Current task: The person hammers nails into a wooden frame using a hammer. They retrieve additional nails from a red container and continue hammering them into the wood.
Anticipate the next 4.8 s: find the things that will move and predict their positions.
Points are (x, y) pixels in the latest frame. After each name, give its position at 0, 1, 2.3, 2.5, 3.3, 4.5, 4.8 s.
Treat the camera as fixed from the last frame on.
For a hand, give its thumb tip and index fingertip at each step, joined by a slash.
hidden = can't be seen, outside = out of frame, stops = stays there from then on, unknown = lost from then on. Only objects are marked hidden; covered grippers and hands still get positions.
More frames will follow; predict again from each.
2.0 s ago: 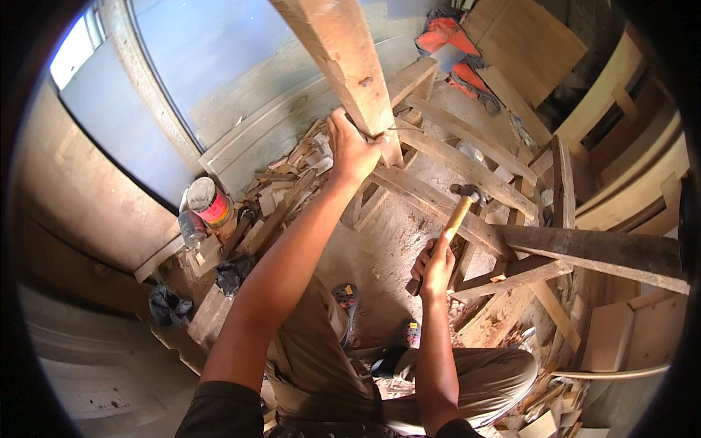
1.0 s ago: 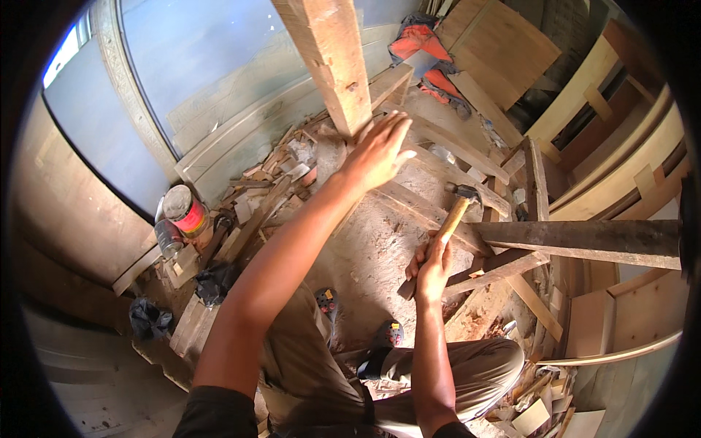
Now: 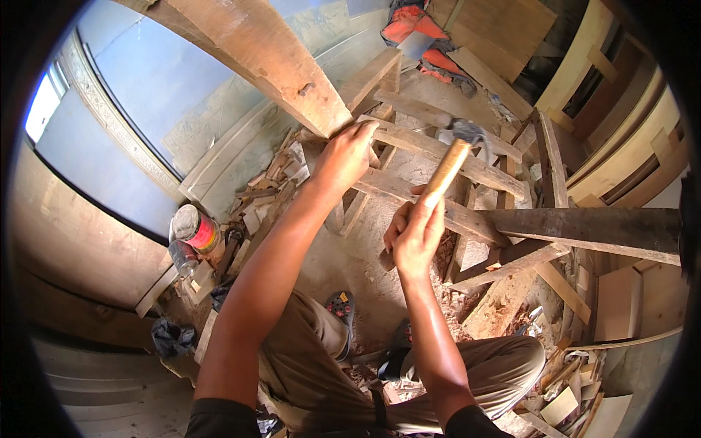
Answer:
claw hammer with wooden handle: (438, 184) (424, 192) (418, 192) (427, 190) (414, 197) (387, 245) (426, 157)
left hand: (363, 142)/(372, 123) (244, 108)/(253, 112) (281, 101)/(293, 81) (284, 99)/(293, 78) (291, 98)/(300, 80) (304, 93)/(315, 85) (306, 93)/(316, 86)
right hand: (425, 197)/(409, 194) (423, 201)/(409, 213) (410, 200)/(395, 212) (415, 201)/(399, 209) (416, 205)/(398, 216) (394, 255)/(401, 259) (423, 184)/(420, 191)

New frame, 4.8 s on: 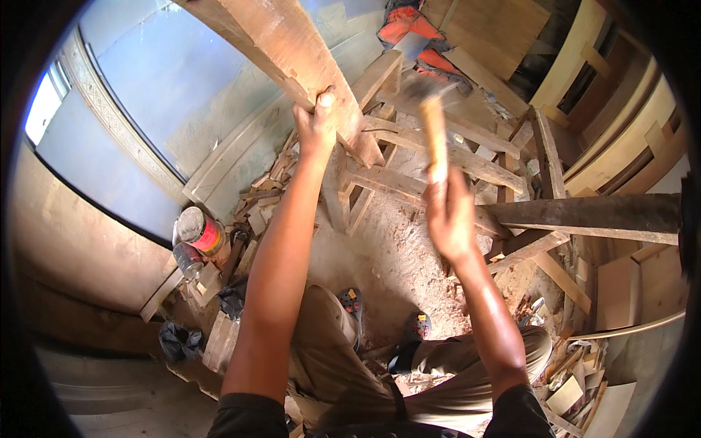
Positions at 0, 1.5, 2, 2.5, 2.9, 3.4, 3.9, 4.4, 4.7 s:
claw hammer with wooden handle: (437, 153) (400, 247) (399, 197) (433, 150) (422, 199) (425, 133) (416, 217) (396, 213) (402, 164)
left hand: (326, 93)/(331, 86) (327, 89)/(332, 82) (321, 90)/(329, 87) (315, 92)/(322, 84) stops
right hand: (436, 179)/(432, 186) (397, 247)/(391, 259) (398, 213)/(395, 223) (422, 169)/(400, 172) (410, 212)/(412, 227) (411, 159)/(406, 171) (411, 220)/(411, 233) (392, 221)/(391, 235) (387, 177)/(384, 196)

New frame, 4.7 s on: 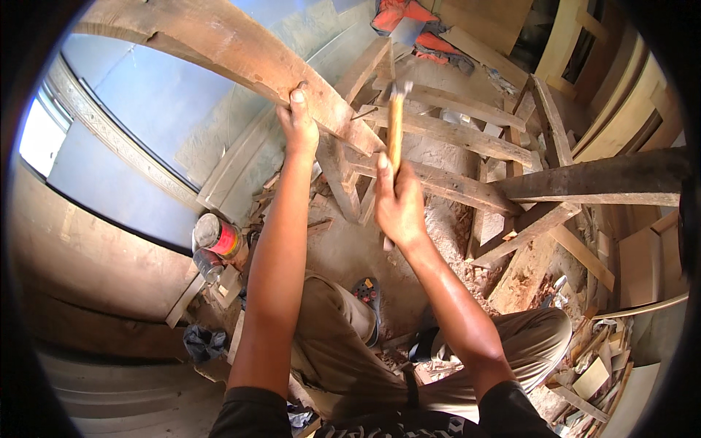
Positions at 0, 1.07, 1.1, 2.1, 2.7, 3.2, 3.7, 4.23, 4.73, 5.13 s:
claw hammer with wooden handle: (394, 148) (468, 160) (470, 163) (471, 209) (480, 212) (466, 218) (461, 222) (462, 224) stops
long bent nail: (364, 113) (364, 113) (364, 113) hidden hidden hidden (372, 110) (385, 120) (389, 106) (386, 105)
left hand: (294, 91)/(303, 80) (391, 160)/(387, 162) (390, 152)/(388, 158) (381, 105)/(391, 110) (357, 114)/(373, 112) (364, 113)/(379, 116) (371, 112)/(384, 113) (380, 116)/(391, 118) (375, 104)/(377, 110) (371, 109)/(373, 112)
right hand: (380, 162)/(381, 182) (460, 175)/(452, 199) (463, 181)/(456, 204) (470, 215)/(462, 233) (475, 221)/(467, 238) (464, 223)/(459, 240) (457, 230)/(454, 247) (460, 234)/(458, 249) stops

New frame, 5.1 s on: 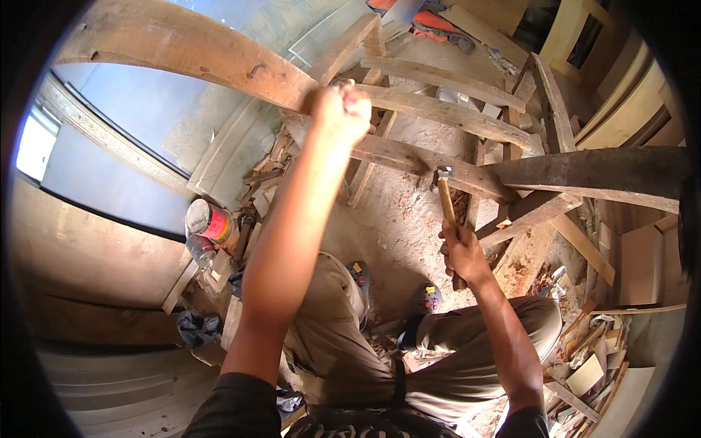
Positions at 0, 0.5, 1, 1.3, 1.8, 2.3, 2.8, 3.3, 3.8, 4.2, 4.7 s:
claw hammer with wooden handle: (448, 211) (439, 212) (439, 217) (429, 216) (432, 216) (444, 220) (439, 228) (456, 217) (423, 229) (406, 260) (388, 252)
long bent nail: (344, 84) (336, 106) (338, 102) (331, 104) (341, 103) (336, 92) (381, 114) (436, 148) (305, 230) hidden hidden
left hand: (343, 89)/(343, 92) (342, 100)/(352, 108) (359, 95)/(366, 104) (357, 102)/(360, 108) (359, 97)/(365, 102) (348, 88)/(366, 98) (446, 115)/(452, 136) (444, 179)/(430, 198) (311, 238)/(300, 238) (235, 255)/(238, 260) (260, 307)/(263, 319)
right hand: (440, 221)/(439, 239) (436, 222)/(436, 241) (438, 227)/(437, 245) (432, 228)/(433, 248) (431, 230)/(434, 250) (444, 235)/(447, 251) (437, 237)/(441, 248) (452, 229)/(451, 246) (418, 240)/(430, 251) (407, 267)/(418, 264) (414, 273)/(426, 269)

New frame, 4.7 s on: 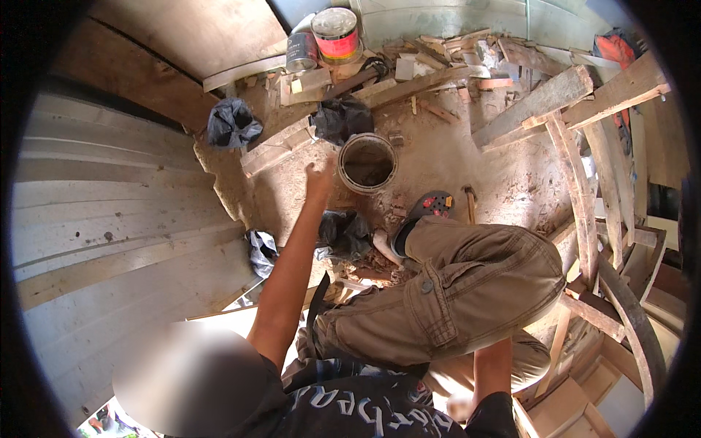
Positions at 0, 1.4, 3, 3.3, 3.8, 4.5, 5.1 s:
red plastic bucket with white rim: (367, 163) (603, 249) (487, 176) (491, 179) (484, 172) (482, 184) (491, 174)
left hand: (330, 154)/(313, 165) (562, 272)/(575, 216) (491, 153)/(518, 159) (511, 165)/(525, 156) (508, 160)/(526, 169) (500, 158)/(525, 167) (497, 154)/(522, 168)
right hand: (477, 249)/(482, 254) (589, 289)/(619, 270) (530, 221)/(535, 205) (527, 213)/(526, 199) (515, 205)/(512, 193) (501, 191)/(498, 179) (523, 242)/(529, 232)

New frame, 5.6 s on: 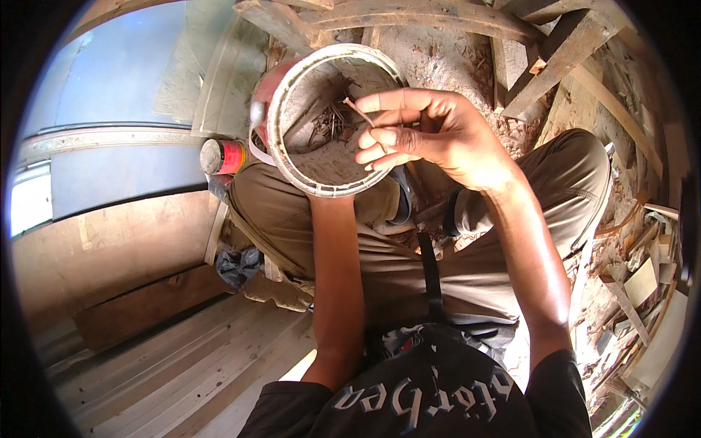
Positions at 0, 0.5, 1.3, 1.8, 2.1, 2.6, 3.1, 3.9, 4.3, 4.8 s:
red plastic bucket with white rim: (332, 119) (339, 120) (340, 121) (347, 117) (345, 126) (334, 121) (342, 124) (343, 130) (335, 114) (332, 117)
short rusty nail: hidden hidden hidden hidden hidden (343, 103) (375, 99) hidden hidden hidden
left hand: (296, 122)/(327, 105) (265, 140)/(300, 97) (266, 138)/(298, 96) (277, 133)/(306, 98) (277, 135)/(309, 101) (270, 131)/(304, 95) (270, 131)/(305, 95) (266, 137)/(291, 100) (273, 129)/(298, 95) (268, 138)/(299, 100)
right hand: (387, 137)/(363, 112) (450, 80)/(432, 101) (332, 93)/(333, 107) (327, 118)/(325, 108) (335, 121)/(330, 113) (377, 98)/(369, 102) (401, 107)/(391, 97) (373, 144)/(371, 134) (375, 141)/(382, 147) (386, 152)/(374, 158)

